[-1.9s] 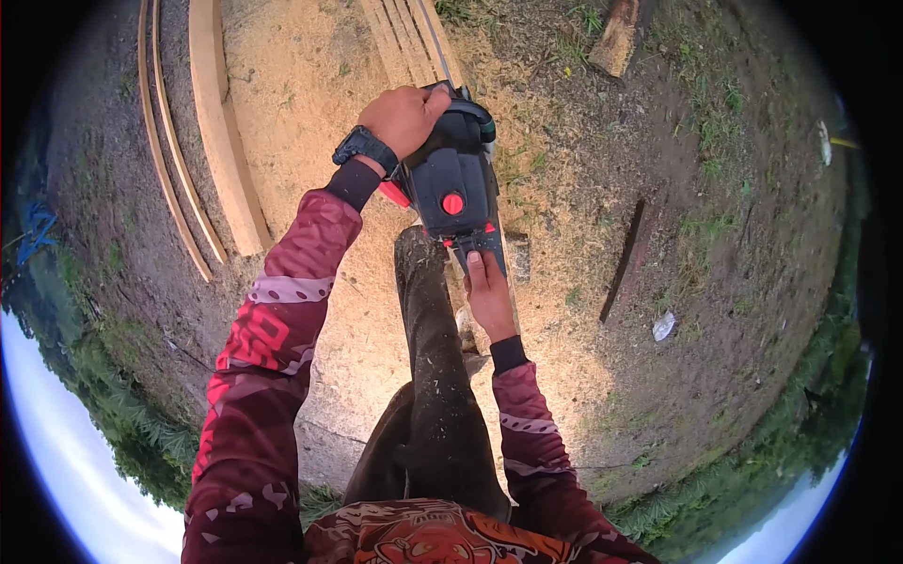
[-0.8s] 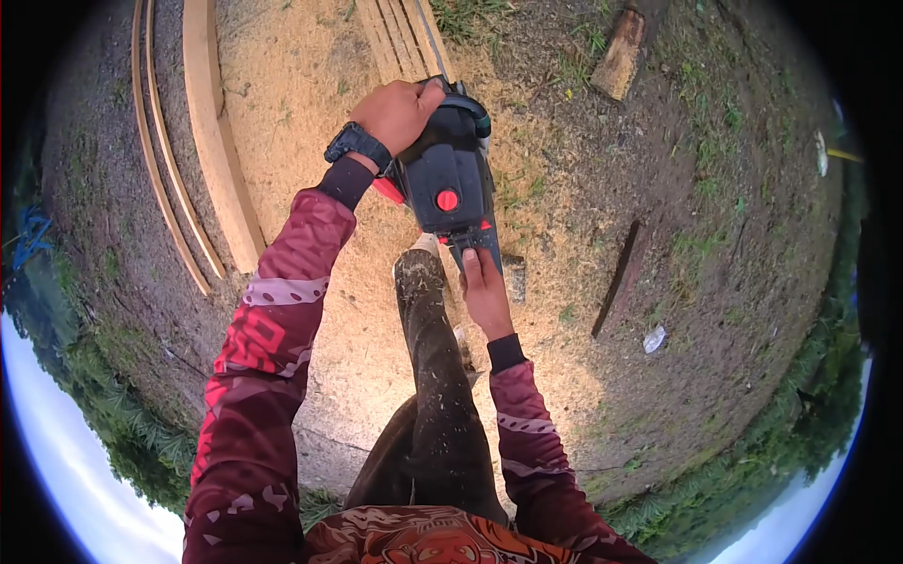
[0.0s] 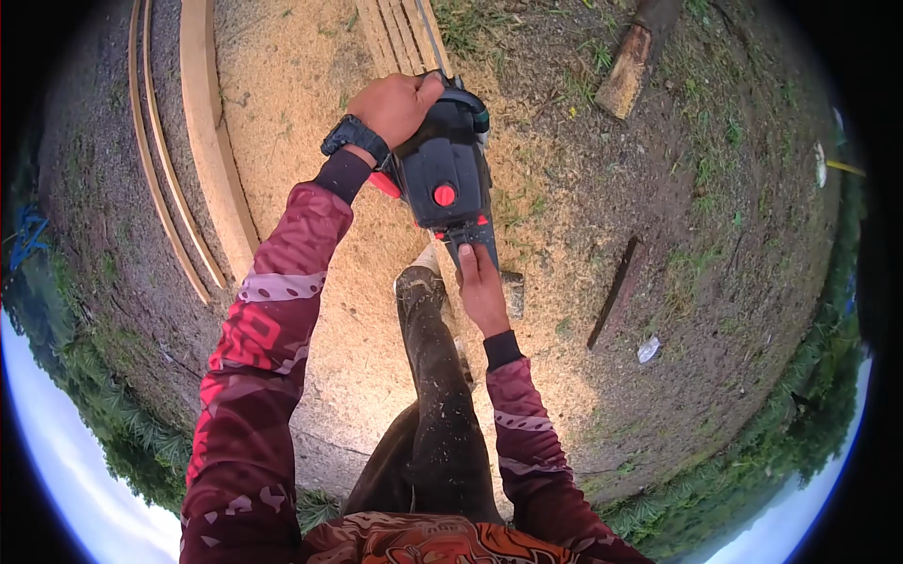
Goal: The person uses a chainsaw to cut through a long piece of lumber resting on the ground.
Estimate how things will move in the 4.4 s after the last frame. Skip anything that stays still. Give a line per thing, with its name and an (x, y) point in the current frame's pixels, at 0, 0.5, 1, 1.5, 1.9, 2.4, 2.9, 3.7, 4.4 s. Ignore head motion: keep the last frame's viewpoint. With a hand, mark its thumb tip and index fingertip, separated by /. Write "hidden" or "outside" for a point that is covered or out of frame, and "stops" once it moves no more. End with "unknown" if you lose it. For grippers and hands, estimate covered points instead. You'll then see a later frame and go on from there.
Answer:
black and red chainsaw: (442, 164) (434, 139) (427, 115) (423, 98) (418, 90) (412, 72) (409, 53) (400, 37) (399, 17)
left hand: (442, 76)/(419, 95) (437, 51)/(409, 74) (429, 28)/(405, 51) (421, 12)/(396, 39) (417, 4)/(394, 30) outside/(389, 13) outside outside outside
right hand: (465, 245)/(459, 251) (463, 222)/(456, 230) (456, 201)/(452, 210) (452, 183)/(448, 196) (447, 175)/(443, 187) (441, 155)/(438, 168) (436, 134)/(431, 148) (430, 118)/(426, 132) (428, 93)/(424, 110)

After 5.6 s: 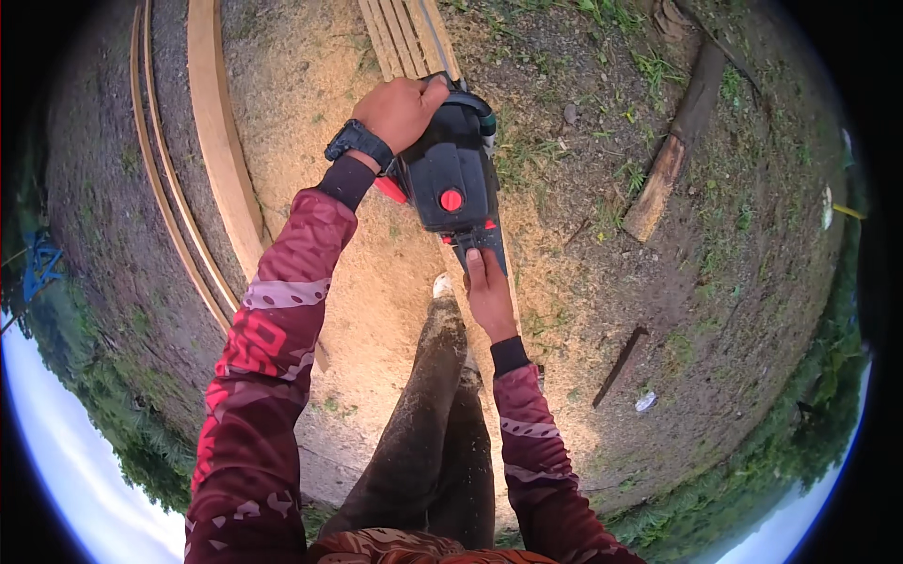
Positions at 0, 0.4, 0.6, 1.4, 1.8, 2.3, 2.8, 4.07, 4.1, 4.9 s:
black and red chainsaw: (449, 169) (440, 154) (434, 138) (429, 110) (419, 89) (409, 70) (403, 48) outside outside outside
left hand: (447, 79)/(420, 102) (439, 62)/(412, 87) (434, 47)/(407, 73) (426, 20)/(405, 48) (418, 5)/(399, 29) outside/(389, 14) outside outside outside outside
right hand: (474, 248)/(468, 256) (469, 236)/(463, 245) (464, 224)/(458, 232) (455, 195)/(449, 207) (448, 173)/(444, 187) (437, 155)/(436, 170) (432, 128)/(427, 145) (418, 65)/(417, 86) (417, 60)/(417, 82) (402, 32)/(404, 53)

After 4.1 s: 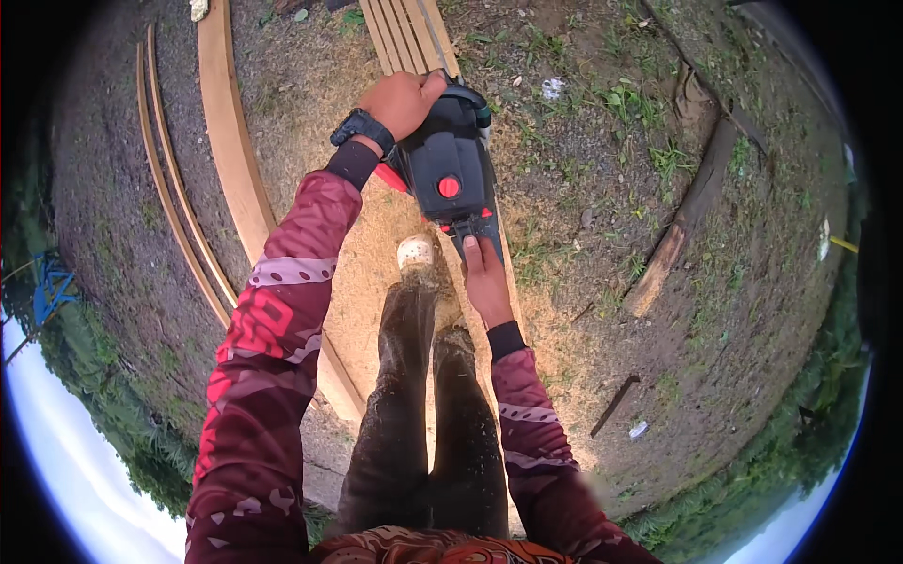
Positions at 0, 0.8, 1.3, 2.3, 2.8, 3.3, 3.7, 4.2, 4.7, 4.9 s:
black and red chainsaw: (446, 157) (430, 121) (419, 97) (390, 12) (400, 26) (413, 74) (397, 45) (422, 93) (434, 146) (444, 171)
left hand: (443, 75)/(425, 91) (426, 36)/(403, 62) (413, 15)/(392, 42) outside outside outside/(390, 21) outside/(383, 1) (413, 10)/(396, 36) (428, 61)/(409, 84) (437, 83)/(418, 103)
right hand: (471, 236)/(467, 243) (457, 201)/(455, 212) (447, 176)/(445, 188) (421, 78)/(425, 98) (429, 95)/(433, 115) (446, 156)/(447, 172) (436, 126)/(441, 144) (453, 180)/(455, 194) (468, 237)/(469, 247) (473, 259)/(472, 265)

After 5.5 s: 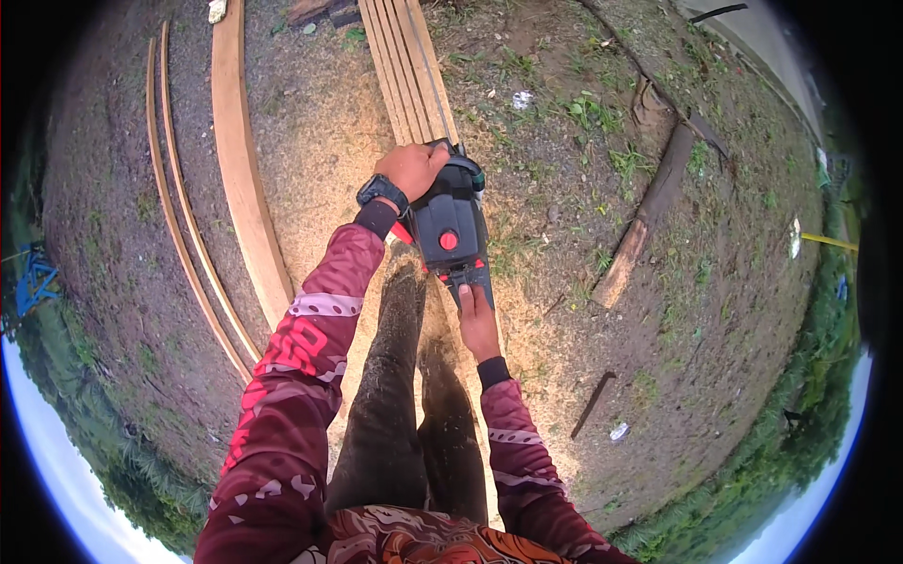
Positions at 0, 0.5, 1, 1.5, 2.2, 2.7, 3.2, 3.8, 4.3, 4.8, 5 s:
black and red chainsaw: (446, 214) (423, 158) (439, 204) (457, 261) (478, 324) (462, 284) (463, 266) (454, 259) (445, 206) (453, 249) (471, 303)
left hand: (446, 145)/(429, 160) (427, 94)/(410, 108) (438, 127)/(419, 146) (457, 193)/(442, 204) (479, 265)/(461, 272) (467, 212)/(444, 225) (464, 196)/(445, 212) (454, 188)/(440, 200) (442, 133)/(421, 148) (452, 176)/(434, 190) (471, 236)/(455, 246)
right hand: (467, 284)/(465, 286) (452, 239)/(451, 247) (464, 283)/(463, 289) (479, 330)/(477, 332) (493, 377)/(491, 378) (483, 355)/(479, 348) (482, 335)/(479, 333) (472, 326)/(472, 322) (467, 286)/(467, 296) (476, 330)/(474, 335) (487, 370)/(486, 368)

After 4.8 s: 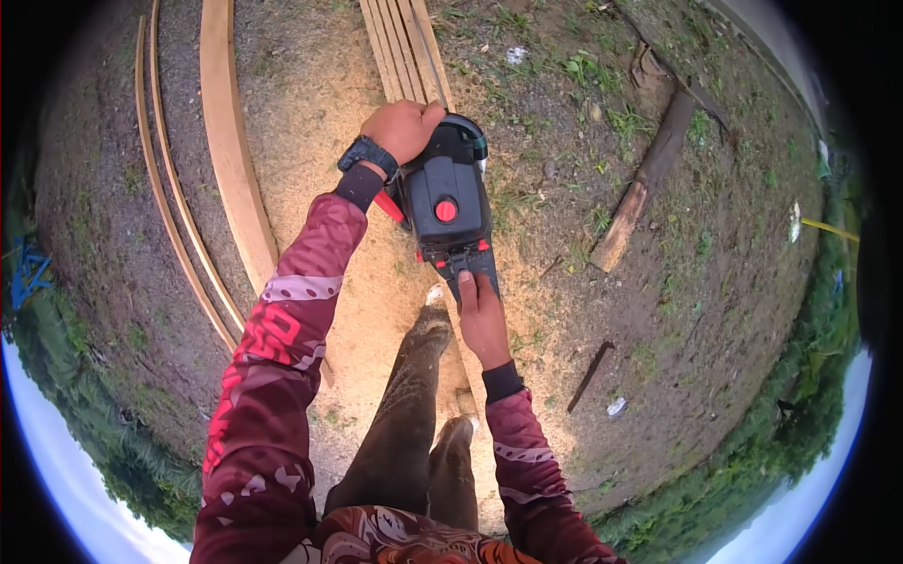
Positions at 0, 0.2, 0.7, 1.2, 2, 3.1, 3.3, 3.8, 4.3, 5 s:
black and red chainsaw: (442, 182) (462, 243) (472, 280) (481, 319) (493, 375) (490, 368) (503, 384) (495, 450) (500, 463) (507, 463)
left hand: (441, 103)/(421, 123) (461, 165)/(443, 180) (476, 218)/(458, 225) (489, 270)/(471, 270) (502, 341)/(485, 336) (498, 330)/(479, 322) (505, 349)/(485, 342) (502, 427)/(485, 428) (506, 450)/(492, 453) (516, 454)/(504, 451)
right hand: (467, 272)/(466, 281) (480, 321)/(479, 321) (490, 345)/(486, 344) (498, 371)/(496, 363) (504, 414)/(501, 406) (503, 412)/(501, 406) (510, 424)/(507, 417) (502, 477)/(502, 468) (506, 484)/(505, 476) (511, 479)/(507, 475)

